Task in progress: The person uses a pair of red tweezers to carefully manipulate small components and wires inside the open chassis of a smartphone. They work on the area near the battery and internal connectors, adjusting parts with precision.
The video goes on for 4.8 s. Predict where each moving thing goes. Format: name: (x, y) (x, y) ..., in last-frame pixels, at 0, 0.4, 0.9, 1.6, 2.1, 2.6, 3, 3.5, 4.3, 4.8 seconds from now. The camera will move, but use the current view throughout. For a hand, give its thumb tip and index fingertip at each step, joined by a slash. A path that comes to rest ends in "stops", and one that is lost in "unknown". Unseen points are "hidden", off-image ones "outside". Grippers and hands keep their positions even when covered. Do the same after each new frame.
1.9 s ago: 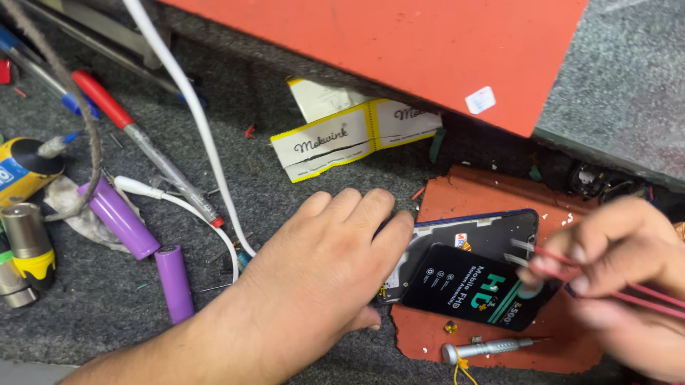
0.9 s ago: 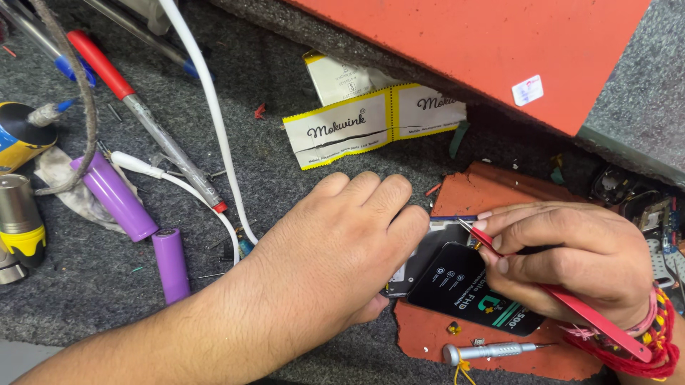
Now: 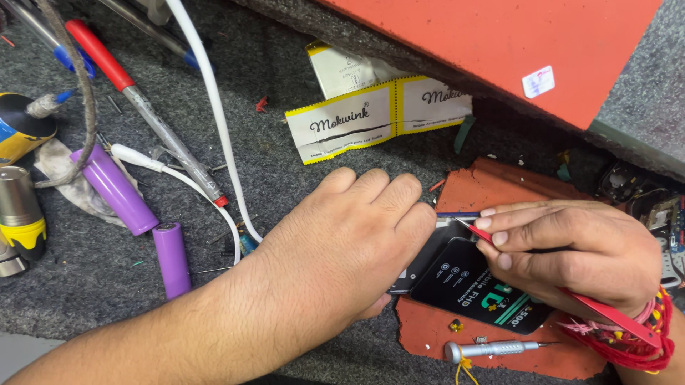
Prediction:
red tweezers: (561, 287) (556, 279) (548, 278) (564, 278) (580, 267) (568, 269) (574, 268) (574, 278) (561, 278) (568, 277)
right hand: (489, 269)/(507, 260) (484, 261)/(503, 255) (479, 259)/(499, 254) (486, 256)/(509, 253) (499, 250)/(522, 244) (489, 249)/(508, 245) (497, 246)/(523, 246) (499, 253)/(523, 254) (483, 259)/(503, 254) (490, 251)/(517, 254)

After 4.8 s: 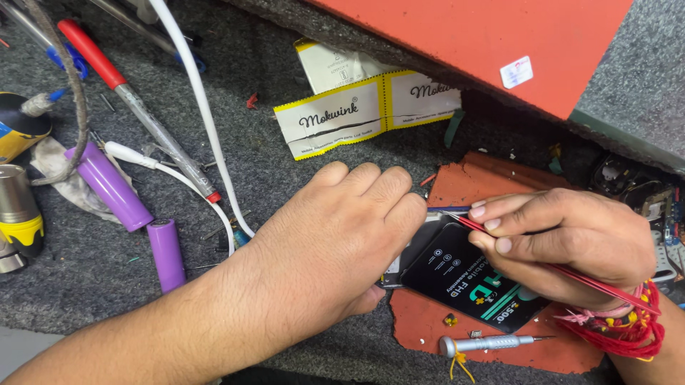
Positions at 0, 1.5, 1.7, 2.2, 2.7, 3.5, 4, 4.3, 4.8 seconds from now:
red tweezers: (554, 265) (536, 260) (536, 261) (529, 263) (525, 261) (517, 275) (517, 281) (524, 282) (550, 279)
left hand: (373, 295)/(401, 227) (369, 287)/(387, 219) (369, 288)/(387, 219) (384, 265)/(392, 223) (375, 287)/(395, 221) (373, 274)/(388, 223) (373, 283)/(392, 222) stops
right hand: (479, 242)/(504, 244) (459, 235)/(488, 236) (462, 236)/(491, 237) (455, 247)/(480, 242) (453, 244)/(480, 241) (442, 247)/(471, 251) (442, 241)/(466, 249) (449, 246)/(473, 250) (467, 250)/(496, 253)

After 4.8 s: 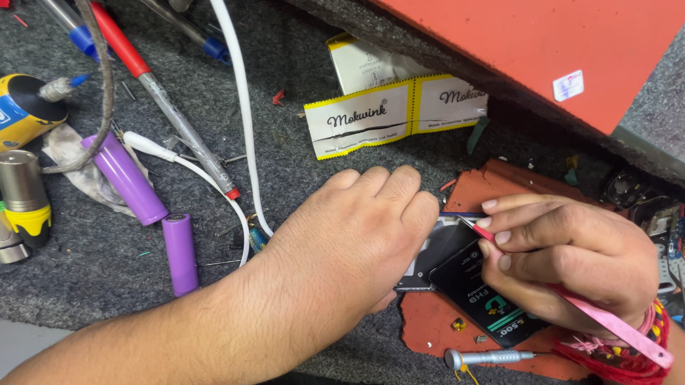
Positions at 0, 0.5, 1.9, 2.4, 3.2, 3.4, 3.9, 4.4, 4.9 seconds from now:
red tweezers: (564, 292) (576, 289) (632, 280) (666, 292) (649, 312) (646, 315) (641, 327) (629, 345) (626, 352)
open blue smartphone chassis: (449, 244) (453, 241) (462, 236) (468, 233) (467, 234) stops
left hand: (379, 290)/(407, 228) (382, 292)/(411, 224) (385, 292)/(413, 221) (386, 296)/(412, 222) (387, 294)/(411, 219) (388, 292)/(416, 218) (383, 293)/(412, 220) (385, 290)/(414, 215) (387, 292)/(416, 215)
right hand: (479, 259)/(510, 264) (488, 253)/(524, 260) (549, 230)/(590, 255) (582, 235)/(611, 259) (580, 250)/(606, 268) (579, 252)/(604, 272) (574, 263)/(598, 282) (566, 274)/(589, 297) (566, 284)/(588, 310)

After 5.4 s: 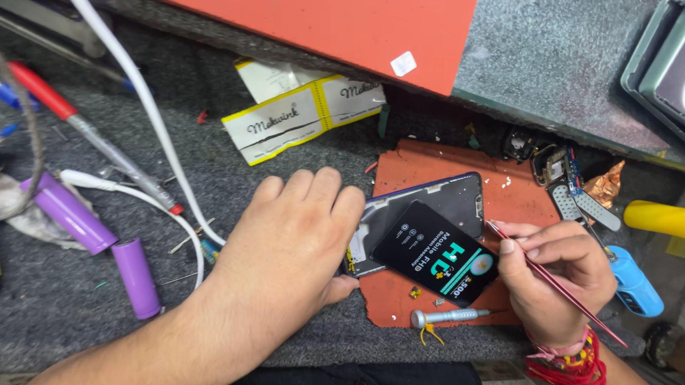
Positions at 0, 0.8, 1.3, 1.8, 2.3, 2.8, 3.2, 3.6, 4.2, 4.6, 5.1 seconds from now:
red tweezers: (557, 284) (549, 286) (551, 285) (554, 286) (553, 286) (552, 289) (539, 287) (537, 280) (533, 273) (537, 263) (559, 263)
left hand: (341, 291)/(339, 223) (357, 292)/(367, 214) (357, 289)/(366, 215) (358, 291)/(369, 216) (356, 293)/(368, 214) (356, 294)/(366, 215) (355, 293)/(368, 211) (356, 297)/(368, 212) (357, 295)/(370, 213) (357, 297)/(368, 215) (353, 294)/(357, 215)
right hand: (509, 243)/(532, 258) (505, 240)/(528, 259) (508, 240)/(529, 263) (509, 241)/(533, 262) (509, 244)/(532, 262) (509, 244)/(531, 262) (497, 240)/(525, 255) (496, 233)/(522, 252) (495, 230)/(520, 247) (495, 221)/(521, 234) (516, 219)/(535, 237)

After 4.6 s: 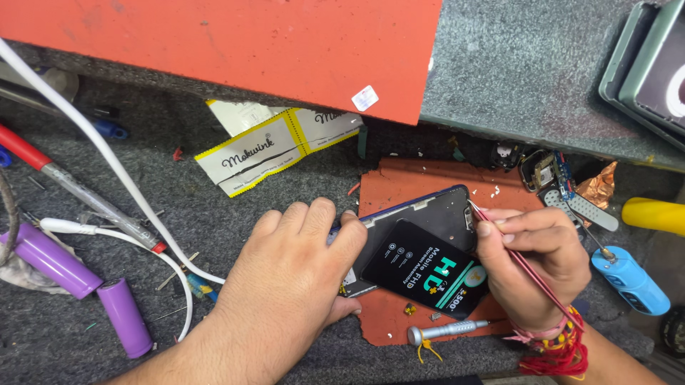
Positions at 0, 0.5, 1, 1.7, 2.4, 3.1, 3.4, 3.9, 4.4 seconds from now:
red tweezers: (527, 267) (549, 266) (547, 267) (553, 254) (524, 251) (530, 252) (534, 232) (520, 212) (518, 209)
open blue smartphone chassis: (392, 225) (392, 221) (397, 223) (400, 223) (402, 223) (399, 216) (404, 211) (416, 212) (428, 209)
left hand: (350, 314)/(353, 233) (347, 310)/(344, 232) (347, 312)/(347, 226) (350, 309)/(346, 221) (366, 287)/(341, 221) (348, 303)/(350, 215) (359, 301)/(356, 216) (383, 225)/(378, 211) (393, 206)/(375, 200)
right hand: (484, 227)/(509, 239) (504, 224)/(524, 241) (518, 225)/(514, 224) (516, 225)/(534, 216) (487, 223)/(511, 224) (484, 229)/(507, 218) (485, 222)/(502, 210) (470, 206)/(485, 185) (468, 203)/(477, 183)

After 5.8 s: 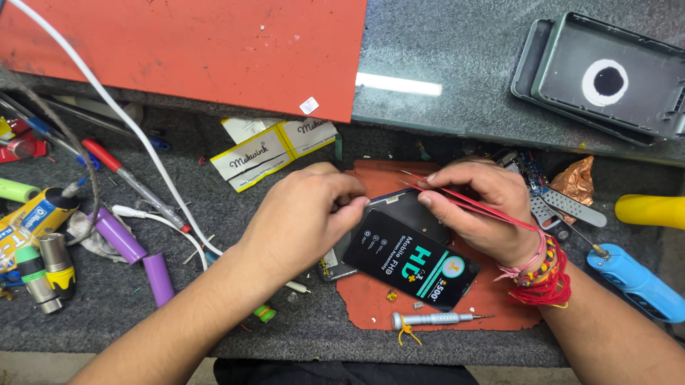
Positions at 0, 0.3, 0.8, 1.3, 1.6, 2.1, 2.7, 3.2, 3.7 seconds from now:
red tweezers: (471, 203) (467, 205) (471, 208) (469, 203) (477, 199) (473, 207) (469, 212) (502, 203) (482, 216)
open blue smartphone chassis: (390, 214) (394, 212) (412, 212) (416, 217) (389, 209) (387, 214) (384, 214) (390, 214) (394, 218)
black replacement phone screen with HD+ label: (411, 261) (411, 261) (411, 261) (411, 261) (411, 261) (424, 269) stops
left hand: (364, 206)/(359, 200) (376, 203)/(372, 200) (390, 202)/(382, 184) (395, 203)/(381, 188) (371, 172)/(373, 173) (350, 222)/(338, 214) (337, 227)/(331, 229) (323, 231)/(331, 221) (332, 232)/(330, 226)
right hand: (425, 200)/(432, 185) (424, 200)/(431, 186) (429, 200)/(434, 188) (428, 195)/(434, 182) (436, 190)/(438, 177) (423, 200)/(436, 177) (419, 200)/(427, 182) (457, 186)/(450, 174) (447, 193)/(445, 180)

